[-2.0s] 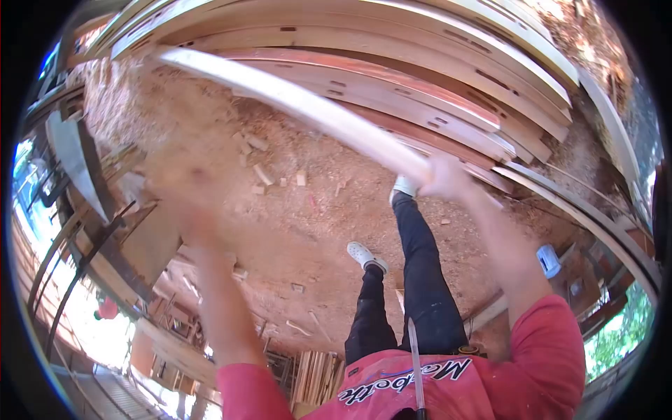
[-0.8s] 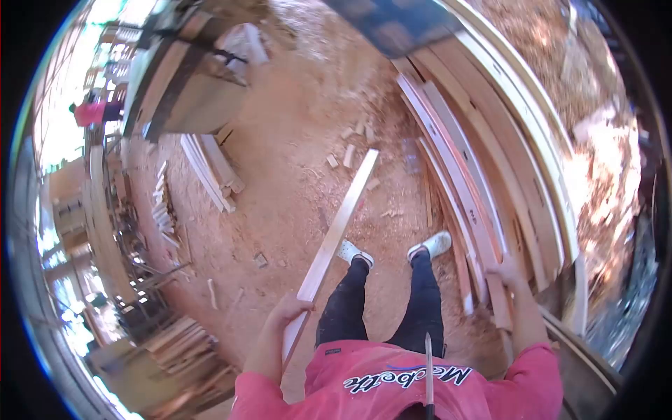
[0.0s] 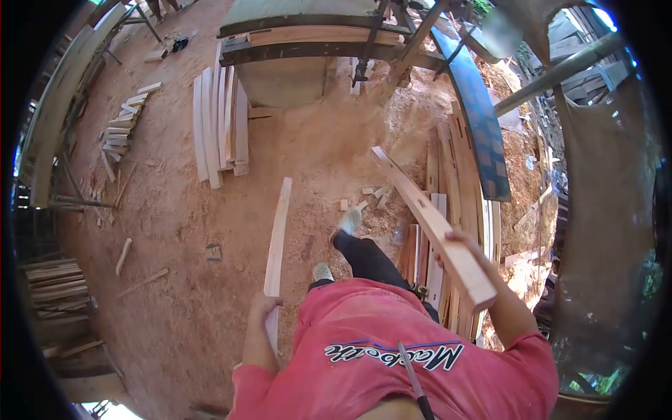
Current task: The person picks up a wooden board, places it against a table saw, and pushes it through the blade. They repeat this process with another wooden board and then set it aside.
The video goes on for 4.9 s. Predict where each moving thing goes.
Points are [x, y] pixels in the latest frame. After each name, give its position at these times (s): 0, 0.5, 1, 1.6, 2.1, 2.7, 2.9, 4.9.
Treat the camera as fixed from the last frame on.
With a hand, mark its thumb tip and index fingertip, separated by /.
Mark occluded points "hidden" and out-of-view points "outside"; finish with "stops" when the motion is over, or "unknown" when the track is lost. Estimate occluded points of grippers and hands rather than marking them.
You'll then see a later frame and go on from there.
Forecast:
pale wooden board with mortises: [276, 257] [264, 229] [248, 231] [209, 198] [242, 176] [210, 157] [209, 138] hidden
reddish wooden board with mortises: [430, 220] [369, 81] [373, 78] [395, 74] [396, 79] stops
left hand: [283, 303]/[273, 301] [268, 291]/[260, 287] [232, 289]/[229, 289] [193, 225]/[185, 223] [205, 275]/[195, 269] [202, 288]/[190, 283] [197, 268]/[189, 264] unknown
right hand: [447, 234]/[437, 245] [378, 56]/[368, 60] [388, 44]/[381, 40] [413, 44]/[405, 40] [282, 115]/[280, 132] [221, 95]/[214, 113] [225, 72]/[211, 91] unknown

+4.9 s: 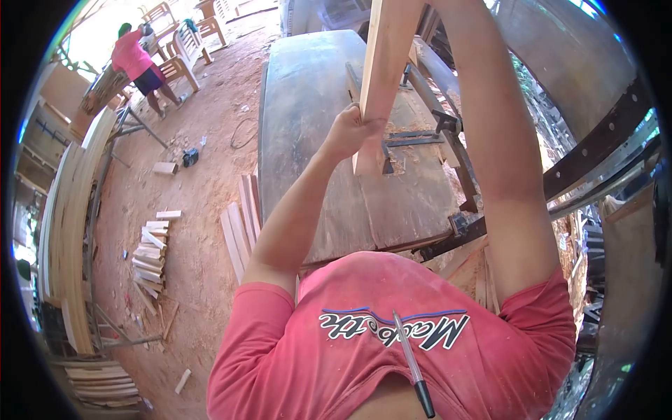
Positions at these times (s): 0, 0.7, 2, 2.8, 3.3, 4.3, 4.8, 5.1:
pale wooden board with mortises: hidden [368, 40] [354, 12] [380, 54] [371, 59] hidden hidden hidden

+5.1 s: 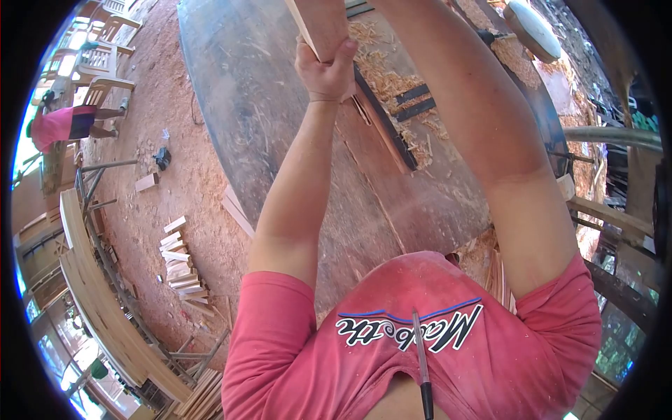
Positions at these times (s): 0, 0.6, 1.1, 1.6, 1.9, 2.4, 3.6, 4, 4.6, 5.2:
pale wooden board with mortises: hidden outside outside outside outside outside [243, 379] [274, 404] [347, 203] [433, 413]

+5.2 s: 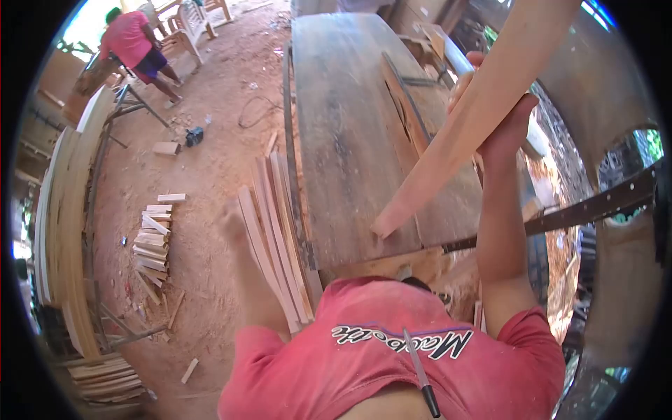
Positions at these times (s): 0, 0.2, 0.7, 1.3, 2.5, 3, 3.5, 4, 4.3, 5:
pale wooden board with mortises: [488, 100] [486, 106] [450, 54] [436, 68] [417, 71] [414, 70] [410, 65] [406, 51] [399, 44] [387, 23]
left hand: [238, 200]/[244, 195] [375, 219]/[371, 212] [417, 150]/[403, 152] [425, 131]/[413, 153] [414, 100]/[400, 121] [413, 95]/[399, 117] [410, 91]/[396, 113] [407, 77]/[397, 102] [400, 70]/[395, 93] [387, 51]/[376, 57]
right hand: [540, 103]/[469, 63] [538, 99]/[470, 63] [454, 54]/[462, 37] [434, 68]/[441, 59] [423, 41]/[427, 33] [418, 36]/[422, 31] [413, 32]/[417, 27] [408, 26]/[412, 18] [400, 20]/[405, 14] [384, 8]/[386, 5]

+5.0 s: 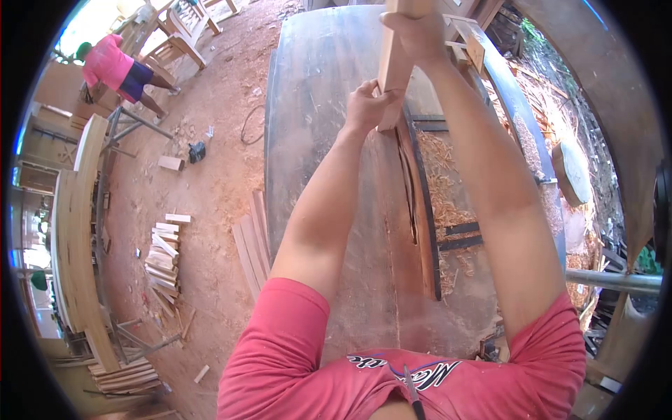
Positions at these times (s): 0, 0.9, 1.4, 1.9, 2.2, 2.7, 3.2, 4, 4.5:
pale wooden board with mortises: [399, 42] [257, 315] [212, 407] hidden outside [527, 289] [477, 157] [470, 151] [459, 149]
left hand: [399, 91]/[385, 93] [271, 384]/[282, 393] outside/[207, 405] unknown
right hand: [388, 18]/[393, 12] [246, 335]/[216, 304] [204, 401]/[191, 380] outside/[355, 408] outside/[470, 356] [471, 336]/[539, 254] [467, 251]/[530, 173] [456, 212]/[476, 183] [451, 186]/[467, 160]

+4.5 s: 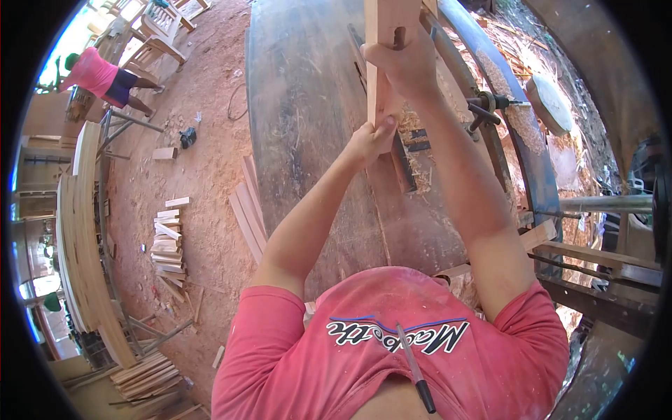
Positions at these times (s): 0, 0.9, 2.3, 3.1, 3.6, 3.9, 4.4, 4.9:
pale wooden board with mortises: [386, 42] [375, 52] [369, 57] [364, 27] [362, 24] [356, 19] [347, 9] outside
left hand: [391, 118]/[385, 129] [387, 101]/[387, 116] [381, 83]/[382, 96] [376, 74]/[374, 94] [373, 67]/[372, 85] [370, 56]/[369, 75] [362, 39]/[363, 58] [335, 40]/[335, 50]
right hand: [367, 48]/[379, 33] [366, 31]/[369, 9] [359, 19]/[363, 6] [353, 10]/outside [347, 1]/outside outside outside outside

